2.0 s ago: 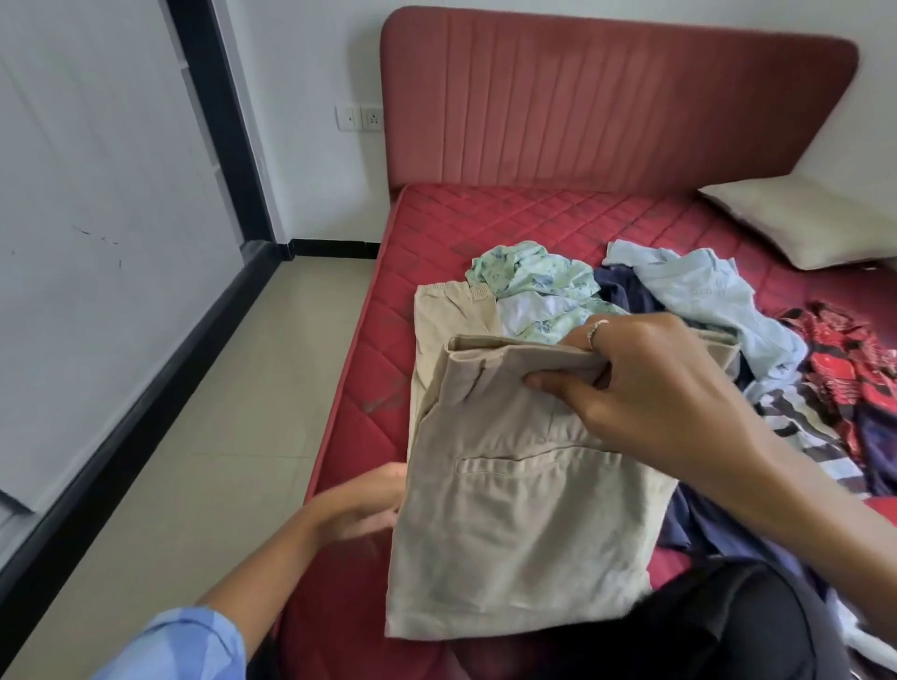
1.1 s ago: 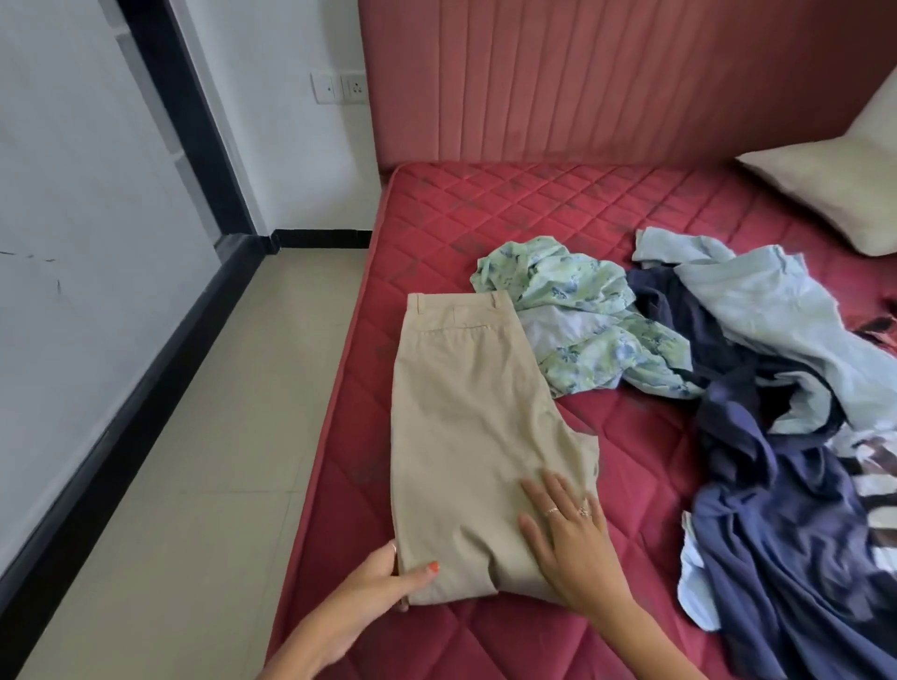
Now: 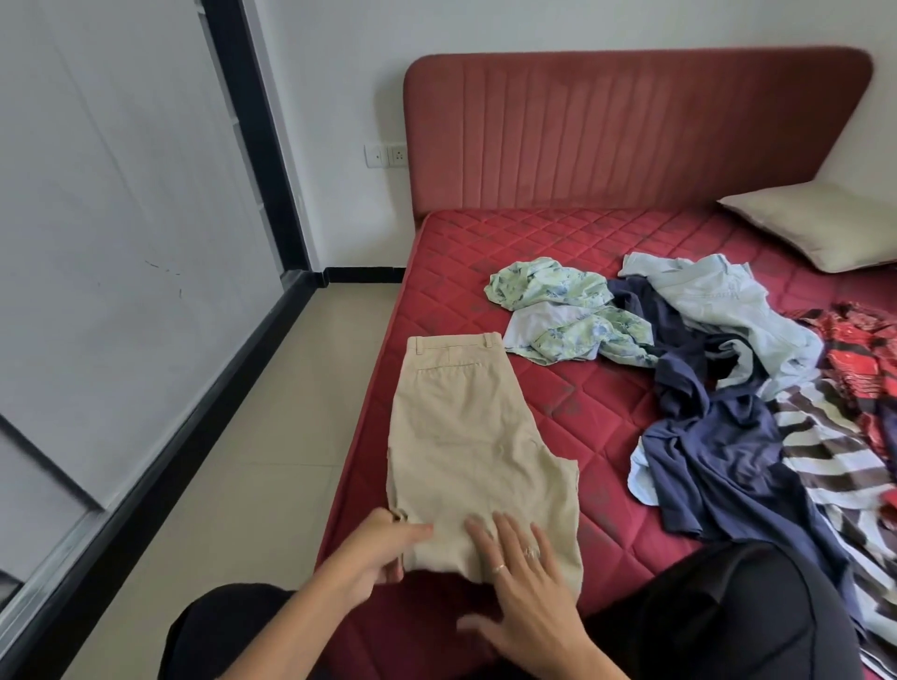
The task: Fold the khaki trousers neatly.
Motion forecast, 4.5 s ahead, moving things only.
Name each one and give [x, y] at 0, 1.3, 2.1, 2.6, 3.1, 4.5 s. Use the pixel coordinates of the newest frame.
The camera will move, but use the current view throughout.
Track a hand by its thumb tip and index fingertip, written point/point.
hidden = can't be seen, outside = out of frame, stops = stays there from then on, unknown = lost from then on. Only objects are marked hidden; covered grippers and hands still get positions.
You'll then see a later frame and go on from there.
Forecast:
khaki trousers: [474, 463] [580, 510] [562, 489] [492, 473] [480, 485] [471, 518]
left hand: [433, 529]/[423, 537] [562, 518]/[538, 493] [599, 524]/[586, 501] unknown
right hand: [459, 626]/[478, 529] [733, 457]/[735, 499] [690, 437]/[695, 429] [434, 466]/[430, 439] [420, 511]/[418, 512] [518, 491]/[543, 500]

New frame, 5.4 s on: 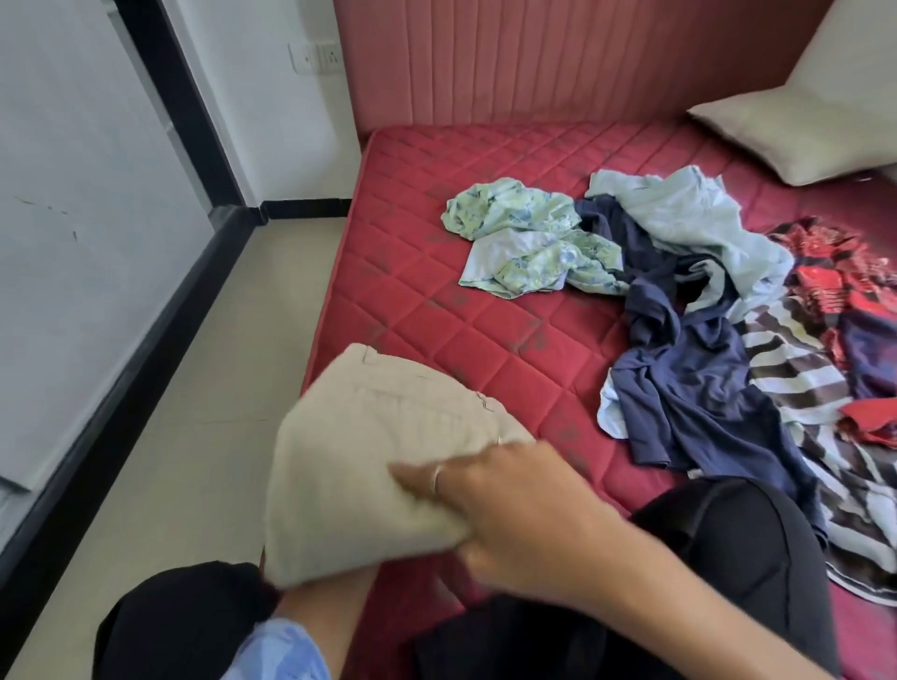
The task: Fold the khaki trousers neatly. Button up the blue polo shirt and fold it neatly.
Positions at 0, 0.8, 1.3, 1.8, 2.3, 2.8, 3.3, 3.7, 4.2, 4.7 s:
khaki trousers: [378, 456] [581, 471] [712, 511] outside outside outside outside outside outside hidden
right hand: [449, 522]/[377, 459] [645, 447]/[631, 430] [742, 470]/[738, 450] outside unknown

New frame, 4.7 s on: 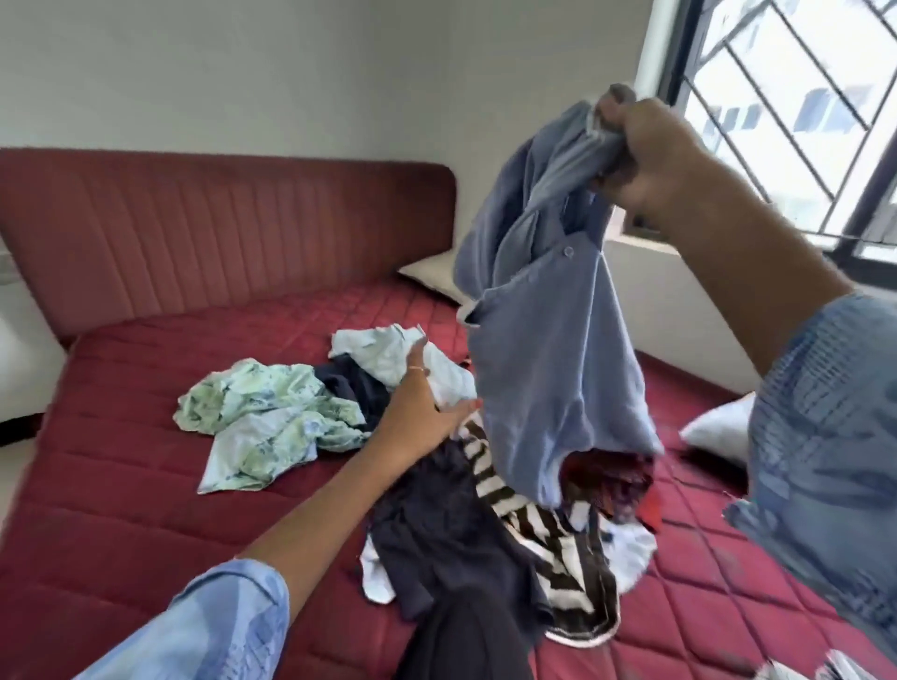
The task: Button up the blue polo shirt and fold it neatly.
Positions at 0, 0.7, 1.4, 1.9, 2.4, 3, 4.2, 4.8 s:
blue polo shirt: [554, 315] [129, 376] outside outside outside outside outside outside
left hand: [480, 402]/[426, 339] outside unknown
right hand: [592, 102]/[593, 107] [343, 36]/[323, 31] outside outside [247, 503]/[235, 513] [192, 588]/[188, 581] [190, 600]/[192, 611] [195, 600]/[189, 601]

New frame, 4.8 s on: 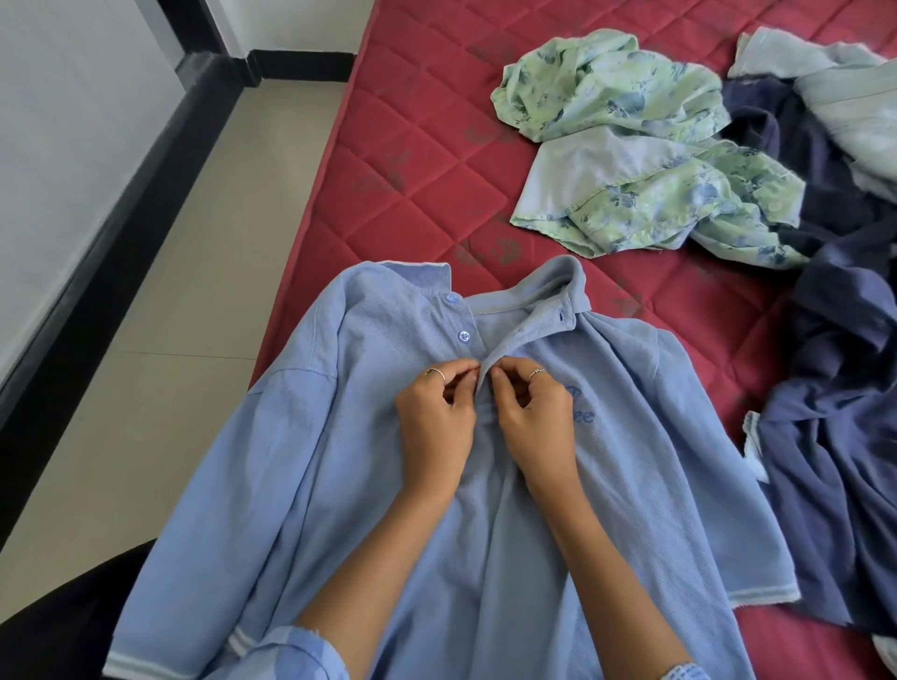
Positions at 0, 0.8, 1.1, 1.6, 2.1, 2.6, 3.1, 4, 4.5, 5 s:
left hand: [466, 370]/[473, 361] [474, 366]/[479, 365] [469, 370]/[475, 367] [466, 376]/[453, 385] [474, 382]/[466, 379] [473, 339]/[471, 334] [468, 339]/[478, 341] [469, 339]/[482, 324] [466, 332]/[473, 325] [493, 347]/[485, 332]
right hand: [496, 372]/[488, 367] [486, 380]/[485, 379] [489, 381]/[486, 388] [487, 384]/[488, 392] [501, 354]/[504, 372] [506, 355]/[506, 370] [506, 344]/[519, 361] [493, 336]/[486, 356] [477, 346]/[477, 355] [482, 356]/[482, 347]

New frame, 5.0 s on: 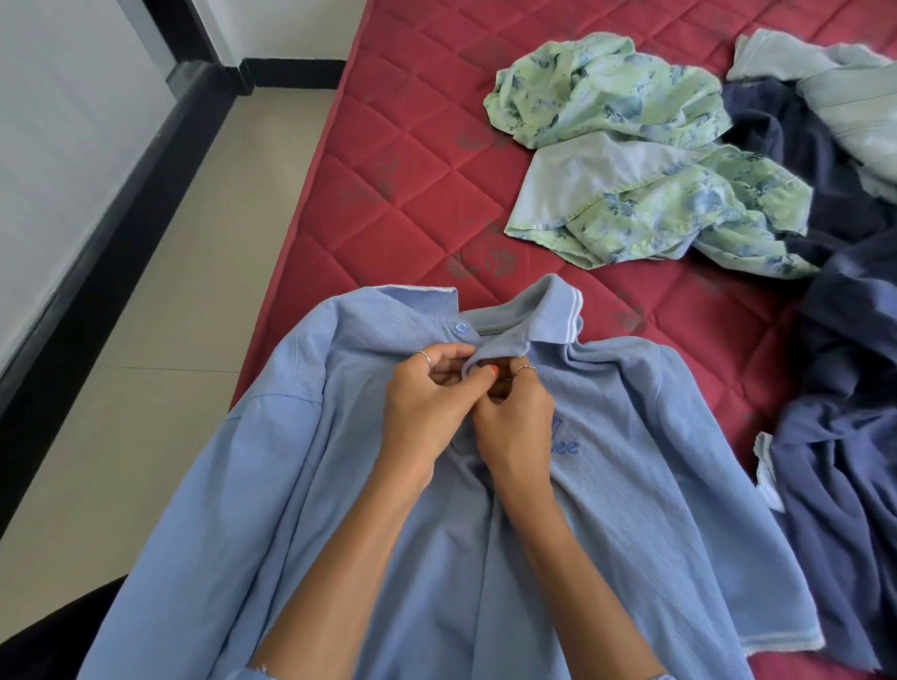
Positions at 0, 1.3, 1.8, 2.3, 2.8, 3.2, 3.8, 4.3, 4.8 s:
left hand: [487, 368]/[478, 351] [457, 354]/[457, 354] [445, 342]/[457, 347] [461, 325]/[458, 327] [455, 297]/[464, 301] [455, 308]/[473, 301] [463, 338]/[473, 331] [466, 332]/[475, 325] [501, 319]/[479, 325]
right hand: [475, 376]/[475, 367] [479, 369]/[481, 373] [497, 360]/[492, 370] [509, 364]/[512, 365] [523, 304]/[524, 315] [477, 312]/[472, 323] [481, 333]/[479, 321] [499, 339]/[483, 335] [485, 337]/[476, 344]

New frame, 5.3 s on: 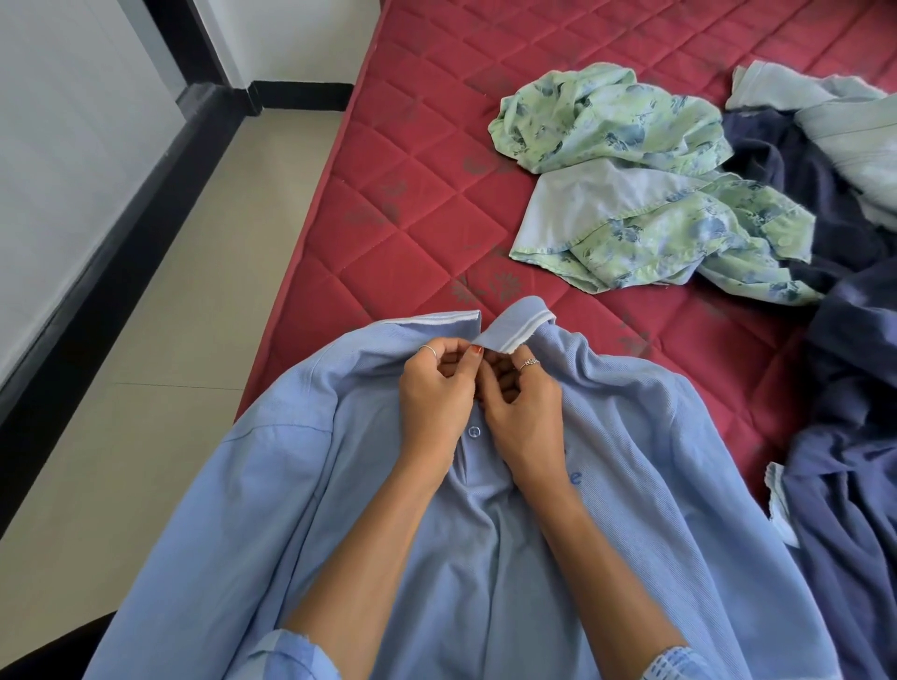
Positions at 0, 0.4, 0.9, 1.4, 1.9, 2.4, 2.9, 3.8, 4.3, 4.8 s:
blue polo shirt: [481, 533] [481, 534] [480, 534] [481, 534] [484, 538] [474, 591] [460, 638] outside outside hidden
left hand: [472, 347]/[478, 348] [469, 352]/[460, 345] [471, 356]/[449, 353] [464, 352]/[440, 359] [463, 353]/[443, 364] [367, 415]/[404, 388] [242, 535]/[194, 537] outside outside unknown
right hand: [480, 359]/[483, 371] [480, 361]/[490, 376] [479, 365]/[478, 372] [484, 360]/[479, 371] [473, 364]/[483, 374] [527, 474]/[522, 446] [843, 592]/[760, 528] unknown

